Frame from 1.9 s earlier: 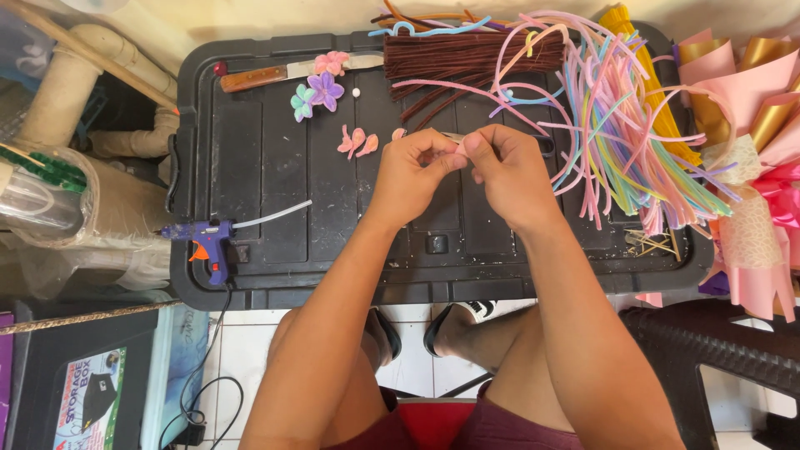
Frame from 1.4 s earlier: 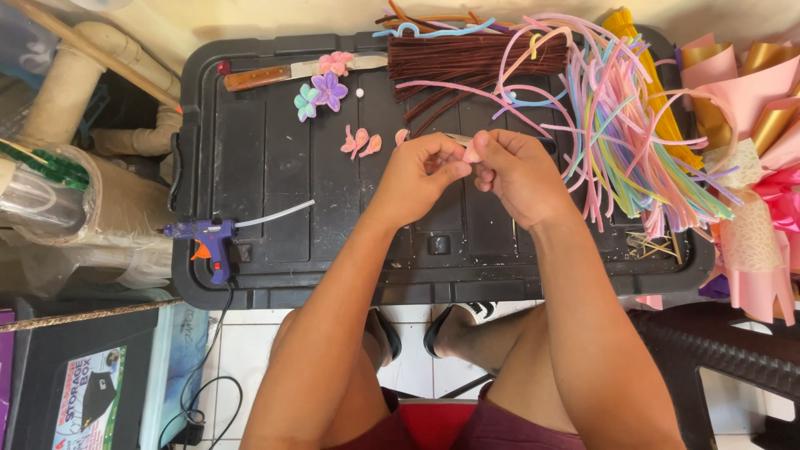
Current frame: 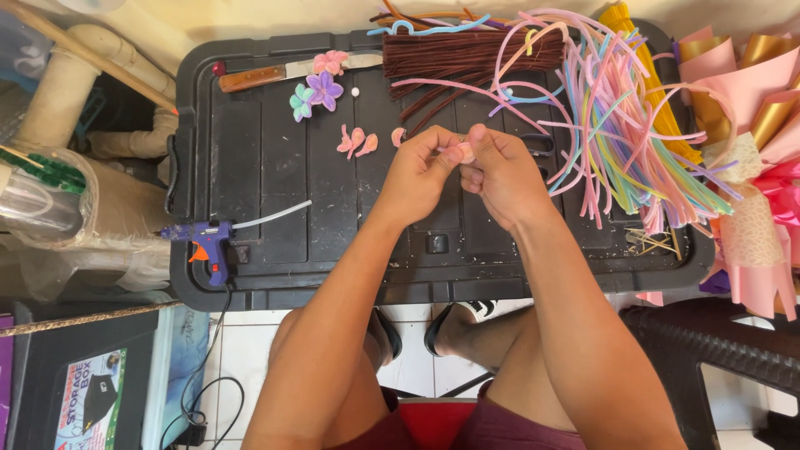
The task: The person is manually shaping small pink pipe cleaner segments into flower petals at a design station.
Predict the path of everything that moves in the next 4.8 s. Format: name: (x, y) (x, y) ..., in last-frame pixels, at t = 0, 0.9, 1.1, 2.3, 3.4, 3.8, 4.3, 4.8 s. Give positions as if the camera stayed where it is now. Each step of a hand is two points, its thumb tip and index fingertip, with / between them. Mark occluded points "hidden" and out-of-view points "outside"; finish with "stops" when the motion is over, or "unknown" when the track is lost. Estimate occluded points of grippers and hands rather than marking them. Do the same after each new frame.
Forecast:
left hand: (461, 145)/(466, 152) (470, 147)/(465, 140) (473, 149)/(466, 144) (458, 143)/(467, 170) stops
right hand: (474, 124)/(465, 157) (483, 113)/(468, 146) (476, 123)/(466, 153) (465, 141)/(457, 133) (467, 151)/(460, 138) (473, 139)/(475, 136) (468, 144)/(460, 138) (469, 141)/(474, 139)

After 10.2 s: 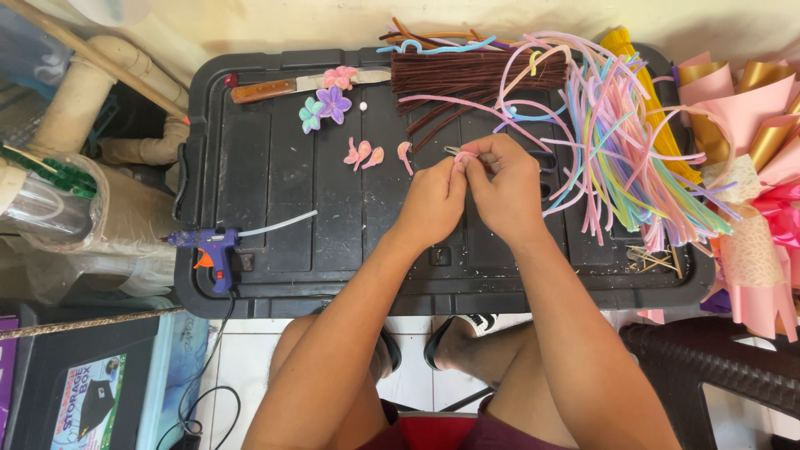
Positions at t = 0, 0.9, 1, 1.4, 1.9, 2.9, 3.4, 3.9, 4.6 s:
right hand: (466, 157)/(462, 152) (467, 156)/(462, 152) (466, 157)/(462, 152) (466, 156)/(461, 151) (465, 156)/(461, 151) (466, 156)/(460, 152) (465, 157)/(460, 150) (455, 160)/(444, 150) (456, 161)/(447, 156)

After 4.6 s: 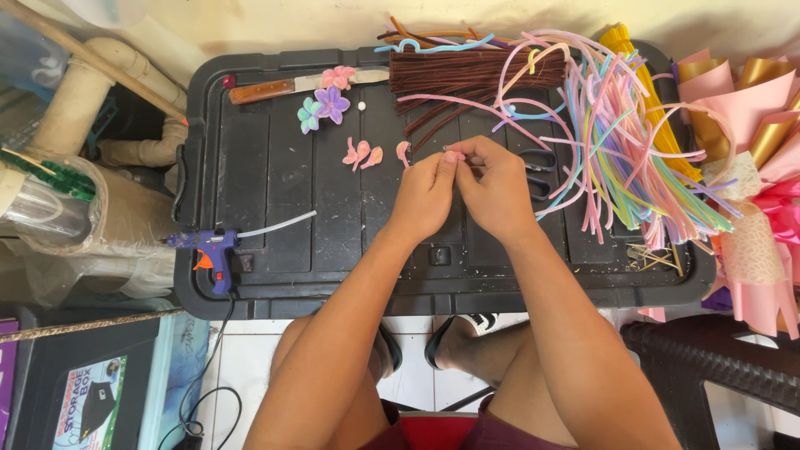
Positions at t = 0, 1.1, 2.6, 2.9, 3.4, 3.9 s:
pink pipe cleaner petal: (456, 156) (455, 157) (451, 155) (451, 154) (441, 140) (450, 146)
left hand: (449, 146)/(463, 180) (449, 151)/(456, 187) (444, 149)/(458, 183) (446, 154)/(461, 185) (437, 147)/(453, 163) (455, 158)/(453, 154)
right hand: (454, 160)/(445, 156) (452, 161)/(445, 157) (453, 155)/(449, 157) (451, 156)/(448, 156) (464, 148)/(464, 141) (467, 135)/(451, 140)

